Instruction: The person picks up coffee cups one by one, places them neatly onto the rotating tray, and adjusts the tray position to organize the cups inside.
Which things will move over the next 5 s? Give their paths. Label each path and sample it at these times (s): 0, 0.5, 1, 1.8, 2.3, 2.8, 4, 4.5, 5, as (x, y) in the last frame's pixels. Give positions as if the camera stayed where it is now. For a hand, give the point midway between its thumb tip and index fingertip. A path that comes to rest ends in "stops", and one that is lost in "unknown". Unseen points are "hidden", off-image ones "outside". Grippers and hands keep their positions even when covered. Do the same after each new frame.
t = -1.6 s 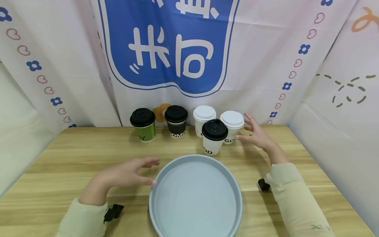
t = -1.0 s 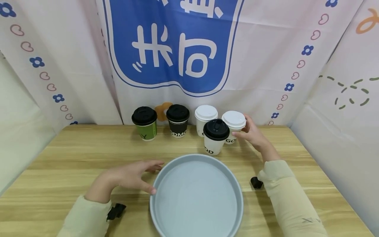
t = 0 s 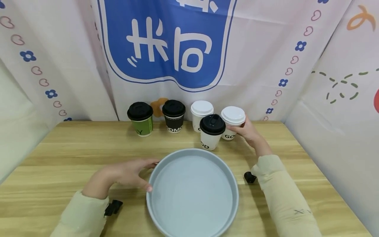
white coffee cup with white lid: (232, 123) (244, 123) (250, 123) (235, 136) (218, 156) (205, 179) (196, 203) stops
right hand: (226, 119) (238, 119) (245, 120) (231, 137) (214, 155) (201, 176) (191, 201) stops

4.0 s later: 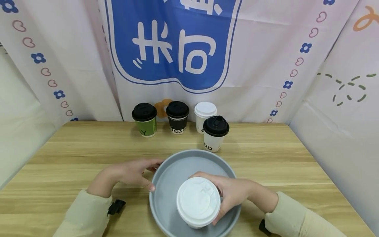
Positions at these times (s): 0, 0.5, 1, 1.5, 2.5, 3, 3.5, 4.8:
right hand: (194, 201) (193, 204) (195, 203) (207, 183) (231, 128) (228, 119) (221, 123) (213, 130)

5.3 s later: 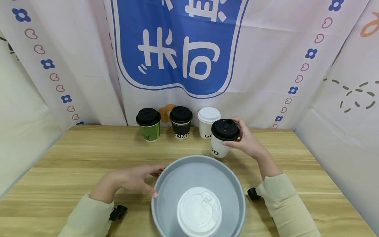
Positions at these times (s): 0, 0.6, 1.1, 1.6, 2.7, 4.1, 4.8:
white coffee cup with black lid: (223, 138) (235, 135) (237, 138) (239, 138) (244, 138) stops
left hand: (161, 180) (160, 180) (162, 179) (163, 175) (169, 167) (154, 162) (152, 188)
right hand: (221, 131) (233, 127) (234, 129) (236, 129) (241, 130) stops

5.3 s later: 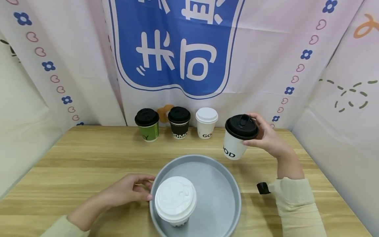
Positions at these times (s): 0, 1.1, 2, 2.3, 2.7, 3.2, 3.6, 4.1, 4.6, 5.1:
white coffee cup with black lid: (239, 137) (232, 152) (227, 173) (222, 182) (217, 195) (213, 208) (212, 213) (212, 216) stops
right hand: (237, 129) (231, 144) (225, 166) (221, 176) (216, 189) (211, 203) (211, 208) (209, 213) (209, 209) (221, 187)

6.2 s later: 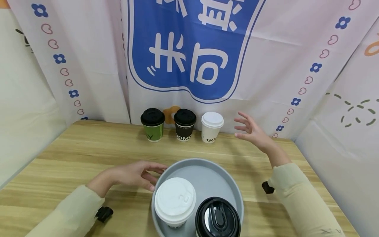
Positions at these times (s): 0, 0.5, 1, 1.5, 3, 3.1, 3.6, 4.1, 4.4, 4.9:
white coffee cup with white lid: (211, 127) (211, 127) (211, 127) (211, 128) (242, 137) (246, 140) (255, 151) (257, 154) (255, 155) (253, 155)
left hand: (157, 177) (158, 177) (159, 177) (160, 178) (160, 178) (160, 177) (161, 178) (161, 177) (160, 177) (148, 186)
right hand: (231, 123) (220, 121) (211, 121) (207, 121) (239, 132) (242, 135) (253, 146) (254, 149) (252, 149) (251, 149)

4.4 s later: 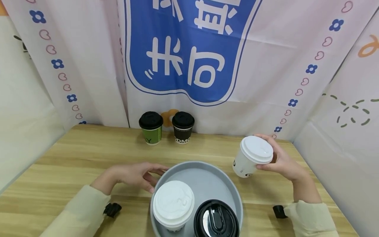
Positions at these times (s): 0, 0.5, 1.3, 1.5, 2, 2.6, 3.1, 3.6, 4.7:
left hand: (159, 180) (147, 190) (154, 207) (153, 204) (157, 194) (156, 191) (147, 210) (151, 219) (152, 206)

